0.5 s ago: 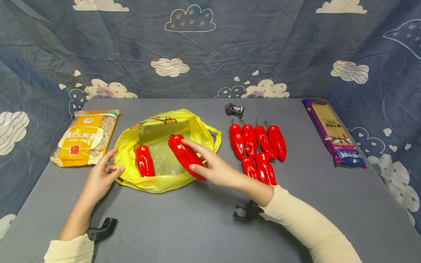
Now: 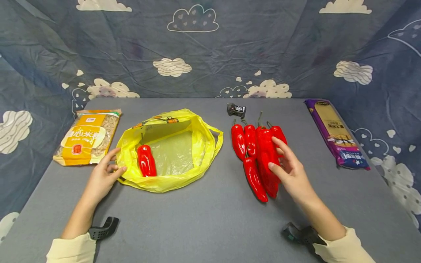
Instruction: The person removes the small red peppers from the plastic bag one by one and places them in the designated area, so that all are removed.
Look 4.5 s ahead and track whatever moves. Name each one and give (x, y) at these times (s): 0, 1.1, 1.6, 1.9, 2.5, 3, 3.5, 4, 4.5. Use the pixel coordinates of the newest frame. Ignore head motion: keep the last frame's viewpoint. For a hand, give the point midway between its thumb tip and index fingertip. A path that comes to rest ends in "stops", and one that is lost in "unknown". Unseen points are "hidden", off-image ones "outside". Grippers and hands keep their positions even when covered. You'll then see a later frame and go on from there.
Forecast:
red pepper: (268, 162) (288, 179) (283, 177) stops
red pepper: (147, 161) (147, 161) (147, 161) (147, 161) (147, 161) (147, 161) (146, 162) (148, 161) (165, 150)
right hand: (275, 151) (292, 172) (291, 166) (268, 149) (182, 149) (160, 156) (151, 158) (153, 155) (171, 144)

